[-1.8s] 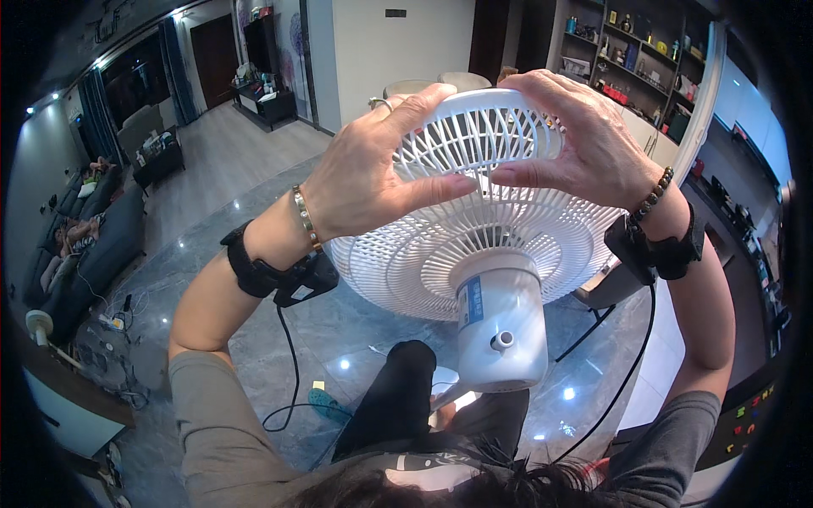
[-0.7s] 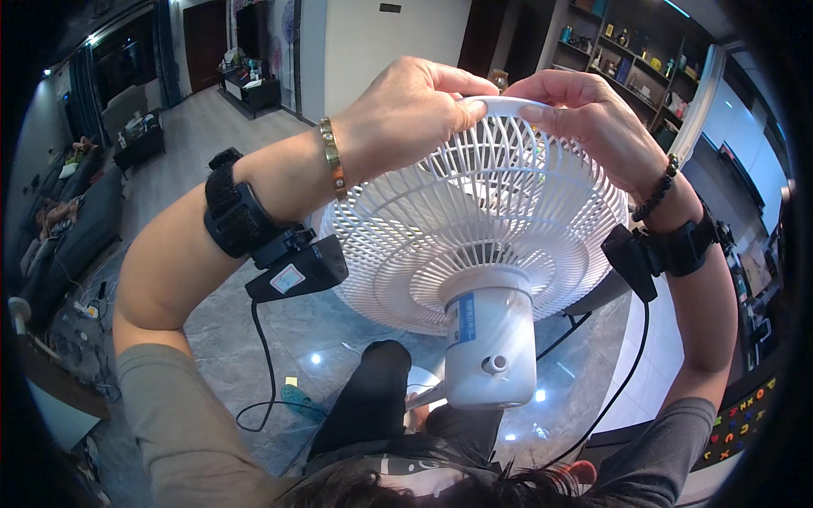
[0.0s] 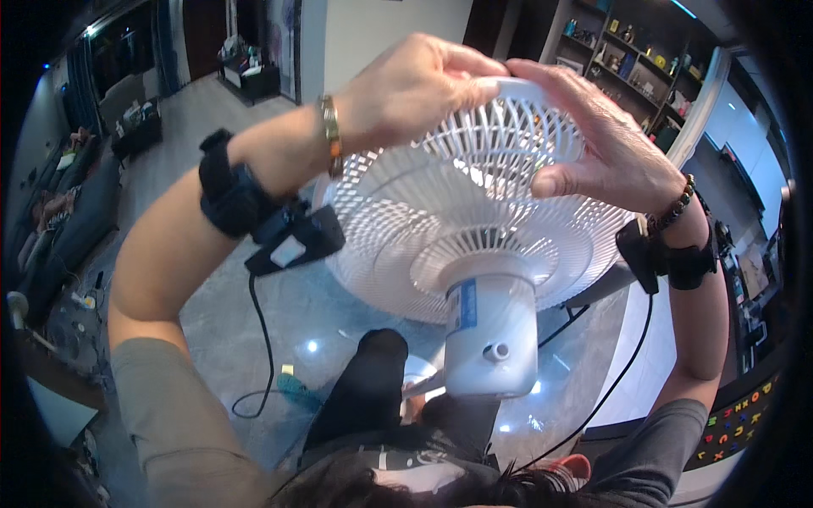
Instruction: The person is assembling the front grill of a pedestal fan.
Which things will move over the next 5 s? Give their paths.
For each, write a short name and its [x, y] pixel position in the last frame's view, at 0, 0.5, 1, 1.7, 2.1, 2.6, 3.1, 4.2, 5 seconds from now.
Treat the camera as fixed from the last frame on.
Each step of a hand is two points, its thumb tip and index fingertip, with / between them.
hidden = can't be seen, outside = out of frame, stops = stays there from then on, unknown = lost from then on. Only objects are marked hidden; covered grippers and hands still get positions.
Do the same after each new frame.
white pedestal fan: [485, 251] [486, 255] [511, 247] [485, 251] [475, 262] [473, 235] [487, 257] [470, 218] [481, 238]
left hand: [494, 84]/[502, 76] [405, 197]/[401, 126] [372, 225]/[379, 190] [396, 242]/[395, 230] [395, 228]/[414, 228] [416, 208]/[430, 212] [449, 239]/[458, 254] [449, 269]/[439, 268] [453, 266]/[441, 252]

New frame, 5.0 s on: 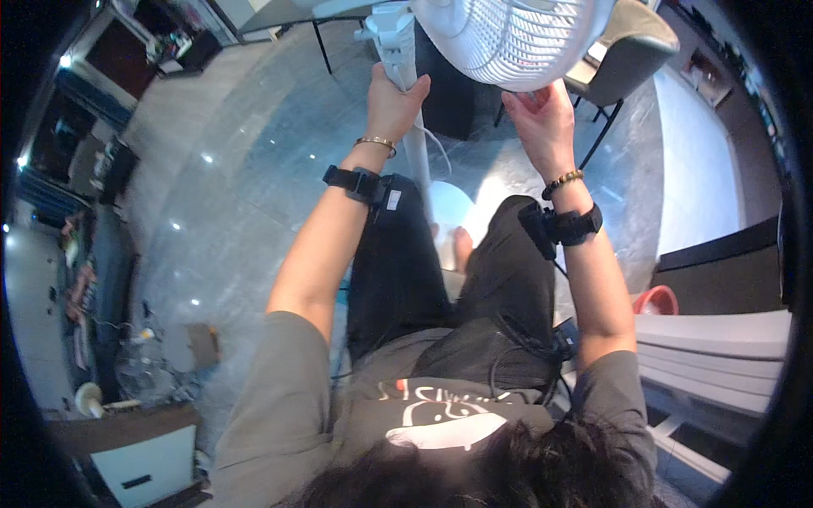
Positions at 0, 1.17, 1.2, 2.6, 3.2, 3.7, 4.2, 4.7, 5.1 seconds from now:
white pedestal fan: [438, 32] [501, 4] [496, 6] [496, 2] outside outside outside outside outside
left hand: [426, 79]/[406, 71] [522, 74]/[542, 71] [511, 74]/[530, 70] [555, 77]/[573, 67] [575, 62]/[589, 55] [582, 59]/[599, 50] [565, 123]/[590, 117] [389, 55]/[370, 43] [368, 14]/[392, 34]
right hand: [505, 93]/[522, 70] [597, 53]/[617, 19] [596, 53]/[616, 19] [604, 38]/outside [609, 32]/outside [611, 30]/outside [629, 224]/[622, 114] outside outside

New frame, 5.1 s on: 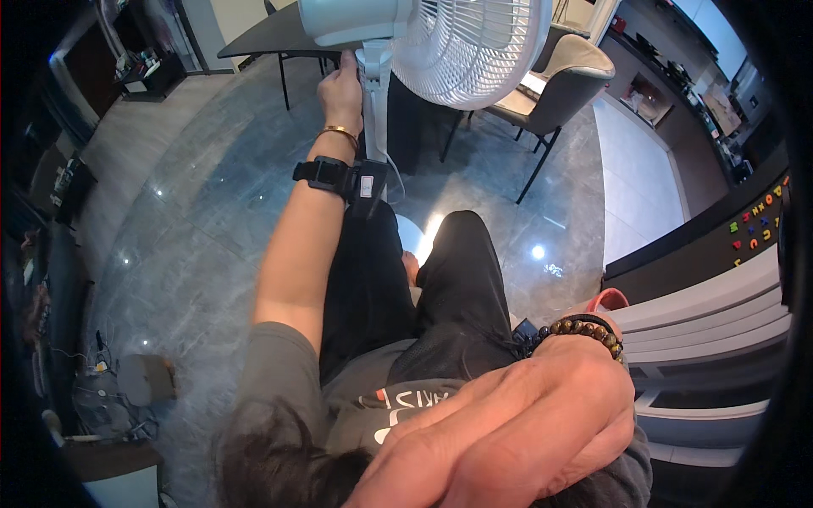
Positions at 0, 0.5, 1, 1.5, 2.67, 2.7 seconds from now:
white pedestal fan: [413, 36] [416, 20] outside outside [421, 6] [425, 5]
left hand: [347, 51]/[363, 71] [333, 54]/[350, 67] outside outside outside outside/[341, 0]
right hand: outside [632, 478]/[573, 505] [496, 76]/[556, 28] [449, 84]/[524, 44] [347, 132]/[356, 133] [349, 131]/[358, 132]

